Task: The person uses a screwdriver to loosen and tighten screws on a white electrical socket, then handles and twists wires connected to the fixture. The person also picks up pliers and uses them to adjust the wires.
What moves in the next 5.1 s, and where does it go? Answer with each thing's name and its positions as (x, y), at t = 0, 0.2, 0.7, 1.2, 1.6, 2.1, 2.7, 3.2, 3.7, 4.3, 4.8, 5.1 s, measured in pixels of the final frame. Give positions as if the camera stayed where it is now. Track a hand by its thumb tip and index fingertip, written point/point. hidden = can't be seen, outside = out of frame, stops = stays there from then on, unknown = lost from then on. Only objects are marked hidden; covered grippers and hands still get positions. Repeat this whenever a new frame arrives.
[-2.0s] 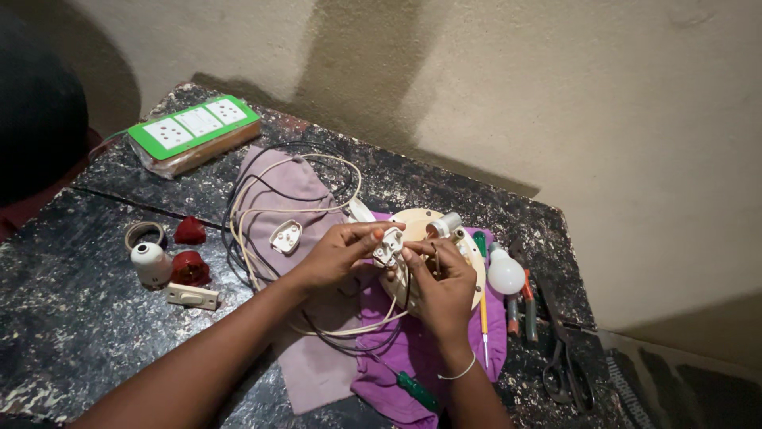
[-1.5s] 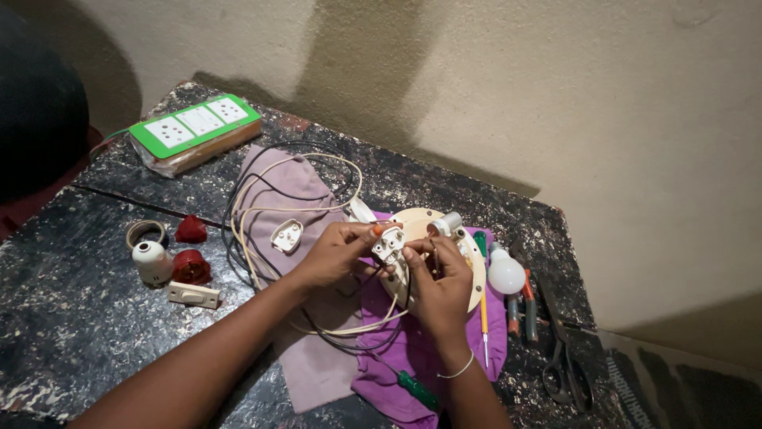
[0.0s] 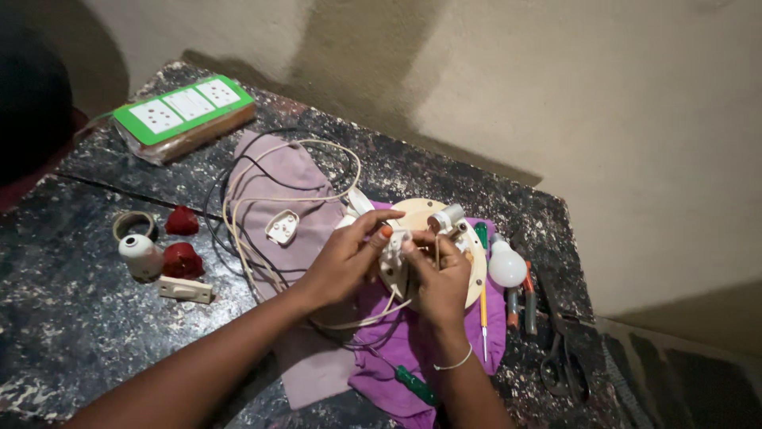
left hand: (389, 235)/(400, 217) (401, 261)/(394, 224) (393, 245)/(392, 238) (380, 234)/(381, 226) (378, 240)/(376, 234) (381, 229)/(378, 219) (388, 235)/(384, 231) (386, 235)/(379, 233) (388, 238)/(386, 220) (387, 240)/(385, 221) (384, 234)/(384, 216) (385, 236)/(374, 227)
right hand: (407, 244)/(409, 237) (420, 239)/(425, 234) (421, 239)/(427, 234) (408, 245)/(414, 241) (410, 243)/(410, 234) (411, 242)/(412, 234) (411, 240)/(413, 229) (410, 243)/(411, 233) (418, 238)/(420, 224) (410, 240)/(412, 226) stops

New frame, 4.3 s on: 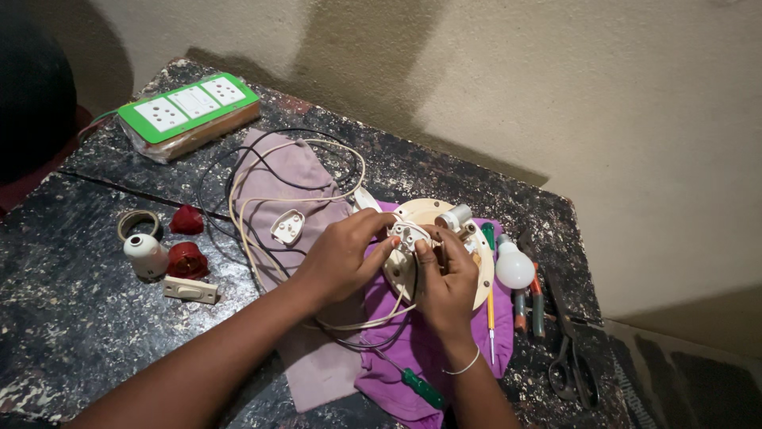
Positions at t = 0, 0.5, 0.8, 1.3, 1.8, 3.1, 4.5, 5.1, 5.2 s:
left hand: (395, 243)/(392, 223) (392, 237)/(392, 219) (393, 239)/(381, 230) (391, 238)/(379, 230) (393, 236)/(387, 227) (385, 231)/(376, 229) (385, 231)/(385, 220) (389, 236)/(393, 216) (384, 229)/(392, 213)

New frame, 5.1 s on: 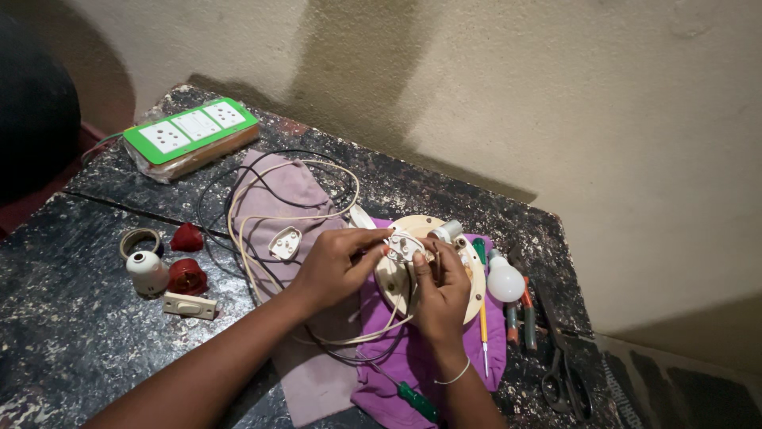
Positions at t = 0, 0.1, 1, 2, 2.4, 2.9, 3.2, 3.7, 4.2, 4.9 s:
open white plug body with wires attached: (405, 248) (403, 249) (394, 247) (377, 223) (374, 225) (394, 242) (396, 243) (399, 240) (399, 238) (391, 236)
left hand: (384, 250)/(388, 231) (380, 243)/(388, 228) (375, 243)/(382, 230) (358, 225)/(370, 219) (358, 217)/(365, 221) (372, 233)/(382, 236) (381, 237)/(388, 232) (333, 300)/(330, 294) (342, 296)/(340, 278) (379, 237)/(375, 210)
right hand: (417, 256)/(418, 242) (417, 256)/(418, 243) (404, 260)/(411, 248) (430, 257)/(455, 227) (381, 278)/(388, 270) (379, 276)/(392, 265) (389, 273)/(399, 264) (390, 272)/(400, 263) (390, 268)/(399, 262) (383, 270)/(393, 257)

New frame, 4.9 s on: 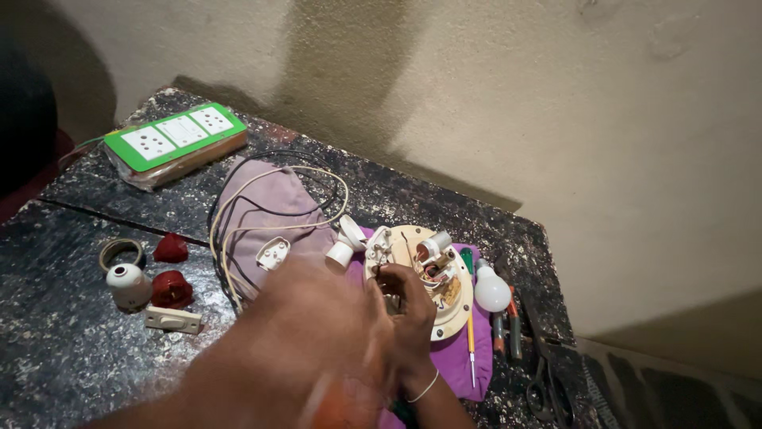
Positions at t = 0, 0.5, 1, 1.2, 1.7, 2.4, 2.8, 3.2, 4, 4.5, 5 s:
open white plug body with wires attached: (380, 248) (358, 252) (362, 262) (364, 263) (369, 266) (371, 270) (371, 269) (373, 271) (370, 269) (363, 259) (366, 260)
left hand: (367, 256)/(362, 228) (345, 237)/(368, 241) (351, 244)/(364, 252) (355, 245)/(365, 252) (360, 246)/(362, 241) (361, 251)/(365, 246) (358, 250)/(364, 245) (363, 255)/(367, 249) (357, 250)/(368, 246) (348, 241)/(361, 237) (354, 243)/(371, 239)

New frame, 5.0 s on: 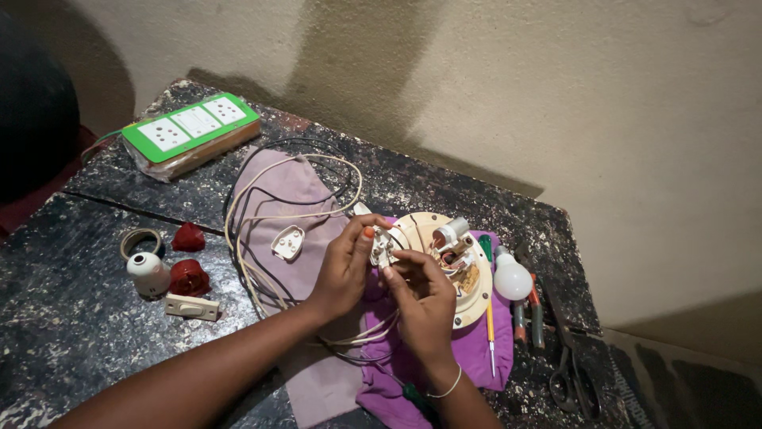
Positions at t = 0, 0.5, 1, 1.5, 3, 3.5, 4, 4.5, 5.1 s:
open white plug body with wires attached: (382, 248) (389, 247) (388, 249) (390, 249) (385, 250) (400, 249) (396, 247) (389, 246) (385, 252)
left hand: (370, 231)/(386, 227) (379, 234)/(393, 226) (380, 236)/(399, 230) (381, 236)/(398, 230) (380, 234)/(399, 234) (399, 255)/(410, 233) (397, 253)/(406, 230) (382, 239)/(401, 223) (375, 233)/(402, 228)
right hand: (387, 272)/(393, 256) (394, 268)/(396, 255) (392, 270)/(395, 245) (391, 271)/(397, 245) (397, 273)/(393, 262) (418, 263)/(416, 254) (415, 265)/(413, 258) (418, 262)/(416, 249) (404, 267)/(405, 245)

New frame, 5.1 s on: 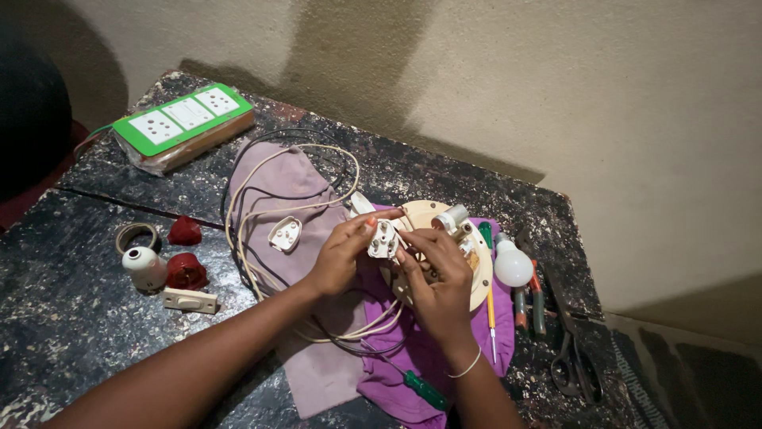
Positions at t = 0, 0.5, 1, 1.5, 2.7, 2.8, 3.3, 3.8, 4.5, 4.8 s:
left hand: (373, 221)/(400, 215) (381, 227)/(404, 216) (383, 228)/(402, 213) (384, 225)/(401, 208) (390, 232)/(403, 212) (389, 232)/(403, 213) (389, 236)/(404, 218) (380, 223)/(398, 213) stops

